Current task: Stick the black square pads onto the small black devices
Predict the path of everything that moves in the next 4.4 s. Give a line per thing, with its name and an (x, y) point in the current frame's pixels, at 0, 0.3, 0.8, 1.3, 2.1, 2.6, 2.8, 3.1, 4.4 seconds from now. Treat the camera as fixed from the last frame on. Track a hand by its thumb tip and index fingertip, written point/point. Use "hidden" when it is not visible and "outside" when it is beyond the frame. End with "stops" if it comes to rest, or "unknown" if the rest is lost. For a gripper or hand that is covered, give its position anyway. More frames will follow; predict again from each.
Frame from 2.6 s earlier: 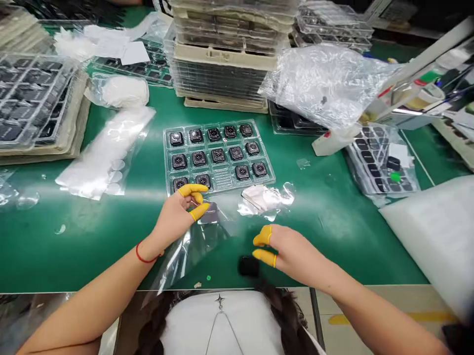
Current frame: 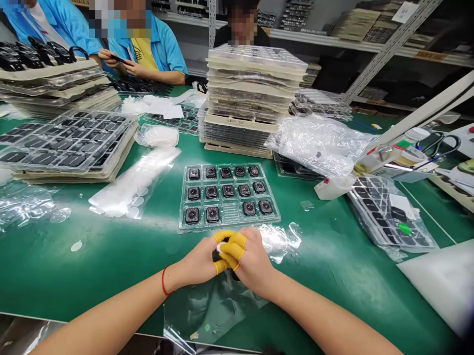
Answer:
small black square device: (220, 252) (227, 242) (216, 228) (229, 248) (228, 245) (229, 213) hidden hidden (232, 214)
small black square device: (213, 214) (213, 214) (213, 214) (213, 214) (213, 214) (213, 214) (212, 215) (213, 240) (222, 247)
white wiping cloth: (221, 248) (247, 226) (247, 226) (247, 226) (247, 226) (247, 226) hidden hidden (246, 230)
clear plastic backing sheet: (211, 304) (213, 296) (216, 285) (224, 297) (224, 299) outside outside hidden hidden
black square pad with logo: hidden (236, 265) (236, 249) (230, 249) (229, 246) (229, 213) hidden hidden (232, 214)
left hand: (233, 261)/(240, 241) (234, 255)/(234, 231) (226, 237)/(219, 216) (233, 260)/(236, 235) (233, 260)/(238, 236) unknown
right hand: (228, 246)/(221, 246) (246, 231)/(242, 226) (245, 242)/(240, 242) (234, 240)/(234, 240) (234, 245)/(233, 233) (226, 207)/(223, 208) (211, 220)/(211, 213) (206, 249)/(206, 243) (257, 247)/(253, 240)

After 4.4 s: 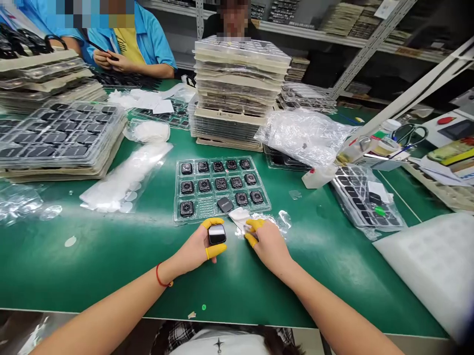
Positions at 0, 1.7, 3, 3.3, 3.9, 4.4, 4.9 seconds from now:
small black square device: (216, 234) hidden (215, 226) (212, 204) (203, 209) (207, 207) (212, 216)
white wiping cloth: (239, 218) (257, 223) stops
sheet of black square pads: (359, 199) (379, 186) (249, 224) (238, 237) (226, 248) (234, 248) (231, 270)
black square pad with logo: hidden hidden hidden hidden (247, 218) (247, 213) (256, 209)
right hand: (249, 233)/(246, 227) (347, 197)/(353, 196) (236, 248)/(230, 247) (220, 245)/(215, 240) (242, 215)/(236, 220) (250, 207)/(243, 207) (259, 201)/(257, 201)

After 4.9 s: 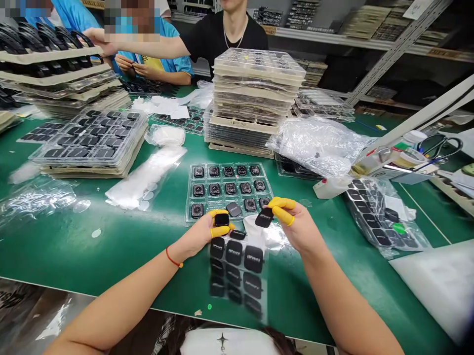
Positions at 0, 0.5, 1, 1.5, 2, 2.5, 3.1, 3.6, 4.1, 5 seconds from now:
small black square device: (221, 220) (232, 238) (232, 238) (232, 235) (213, 209) stops
small black square device: (197, 210) (197, 210) (197, 210) (197, 210) (197, 210) (230, 226) (232, 238) (225, 239) (230, 234) (228, 230)
white wiping cloth: (256, 227) (256, 227) (256, 227) (256, 227) (256, 227) (256, 227) (256, 227) (221, 245) (243, 214) (241, 213)
sheet of black square pads: (238, 274) (224, 285) (224, 285) (224, 285) (214, 294) (228, 289) (228, 289) (228, 289) (228, 289) (242, 279)
black square pad with logo: (264, 217) (233, 237) (233, 237) (232, 235) (213, 209) stops
left hand: (232, 228)/(230, 214) (238, 249)/(242, 226) (238, 249)/(242, 227) (239, 248)/(242, 226) (232, 253)/(238, 252) (235, 238)/(234, 216) (238, 250)/(239, 228) (236, 250)/(240, 233) (237, 245)/(236, 223) (236, 242)/(235, 219)
right hand: (268, 210)/(266, 210) (237, 228)/(236, 230) (237, 228)/(235, 231) (235, 236)/(233, 217) (207, 204)/(204, 202) (233, 228)/(220, 223) (275, 226)/(272, 221) (234, 240)/(227, 240) (245, 220)/(242, 217) (247, 234)/(243, 227)

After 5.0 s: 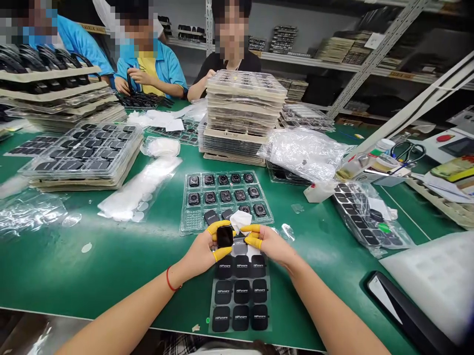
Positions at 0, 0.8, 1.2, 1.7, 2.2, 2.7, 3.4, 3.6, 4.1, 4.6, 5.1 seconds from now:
small black square device: (224, 237) (229, 241) (230, 245) (231, 245) (232, 243) (206, 213) (193, 219) stops
small black square device: (194, 198) (194, 198) (194, 198) (194, 198) (194, 198) (194, 198) (220, 207) (219, 236) (224, 245) (222, 235) (224, 236)
white wiping cloth: (240, 220) (240, 220) (240, 220) (240, 220) (240, 220) (240, 220) (240, 220) (240, 220) (240, 220) (235, 225) (228, 220)
sheet of black square pads: (240, 288) (222, 304) (222, 304) (222, 304) (222, 304) (223, 302) (217, 282) (220, 293) stops
black square pad with logo: (240, 244) (232, 239) (233, 244) (233, 245) (233, 243) (206, 213) (193, 219) stops
left hand: (232, 249)/(231, 226) (235, 252)/(235, 230) (228, 257)/(235, 235) (227, 256)/(234, 235) (227, 257)/(235, 234) (224, 247)/(227, 231) (224, 236)/(222, 218) (227, 244)/(225, 217) (230, 256)/(232, 236) (230, 249)/(230, 227) (231, 248)/(230, 228)
right hand: (243, 240)/(239, 234) (234, 233)/(235, 229) (227, 238)/(229, 235) (227, 239)/(228, 237) (229, 240)/(230, 228) (206, 203)/(205, 202) (214, 213)/(204, 208) (234, 241)/(214, 239) (261, 234)/(257, 233) (232, 229)/(230, 233) (231, 227)/(228, 225)

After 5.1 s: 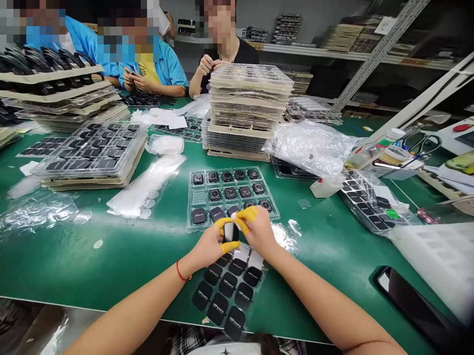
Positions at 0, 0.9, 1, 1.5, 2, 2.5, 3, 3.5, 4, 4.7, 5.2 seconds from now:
small black square device: (231, 232) (220, 220) (222, 223) (234, 237) (234, 237) (233, 209) (198, 195) stops
small black square device: (215, 195) (215, 195) (215, 195) (215, 195) (215, 195) (215, 195) (216, 192) (223, 224) (229, 236) (230, 236) (227, 231)
white wiping cloth: (235, 216) (245, 214) (245, 214) (245, 214) (245, 214) (245, 214) (245, 214) (245, 214) (245, 214) (245, 214) (225, 237)
sheet of black square pads: (228, 288) (244, 277) (241, 275) (239, 290) (239, 290) (236, 291) (232, 287) (242, 289) stops
black square pad with logo: hidden (224, 239) (225, 239) (234, 236) (234, 236) (233, 209) (198, 195) stops
black square pad with logo: hidden hidden hidden (259, 268) (259, 268) (257, 265) (256, 265) (262, 272) (262, 272) (262, 272) (258, 254)
left hand: (238, 244)/(237, 224) (230, 224)/(226, 214) (234, 228)/(228, 216) (241, 246)/(242, 226) (241, 246)/(244, 227) (235, 239)/(233, 220) (233, 231)/(233, 226) (234, 229)/(233, 218) (239, 246)/(236, 216) (239, 246)/(238, 226) (237, 245)/(238, 226)
right hand: (238, 223)/(235, 221) (232, 239)/(227, 241) (235, 239)/(230, 239) (240, 231)/(237, 230) (241, 231)/(237, 231) (229, 204)/(226, 200) (213, 196)/(213, 193) (231, 231)/(219, 229) (236, 235)/(231, 226) (268, 230)/(263, 223) (233, 234)/(227, 235)

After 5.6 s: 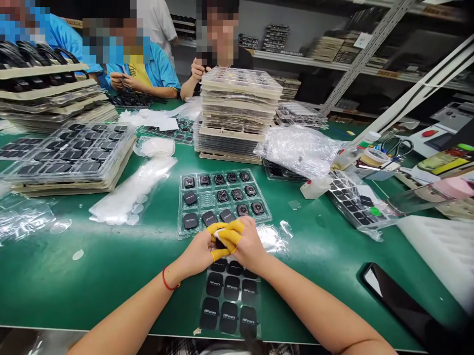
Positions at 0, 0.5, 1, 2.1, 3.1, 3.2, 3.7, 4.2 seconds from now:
small black square device: (220, 240) (200, 216) (205, 219) (224, 242) (223, 244) (223, 243) (201, 200) (201, 200)
white wiping cloth: (219, 234) (233, 217) stops
sheet of black square pads: (231, 293) (226, 249) (230, 248) (230, 291) (230, 291) (230, 291) (232, 284) (231, 270)
black square pad with logo: (246, 244) (242, 226) (245, 227) (224, 240) (223, 244) (222, 243) (201, 200) (201, 200)
left hand: (230, 250)/(231, 229) (212, 223)/(203, 204) (215, 227)/(208, 207) (230, 253)/(233, 229) (231, 257)/(236, 231) (230, 255)/(234, 229) (224, 244)/(227, 234) (223, 233)/(226, 230)
right hand: (224, 236)/(217, 235) (244, 217)/(239, 208) (247, 220)/(244, 220) (228, 231)/(227, 234) (219, 242)/(215, 236) (219, 232)/(215, 234) (212, 192)/(208, 191) (218, 209)/(215, 207)

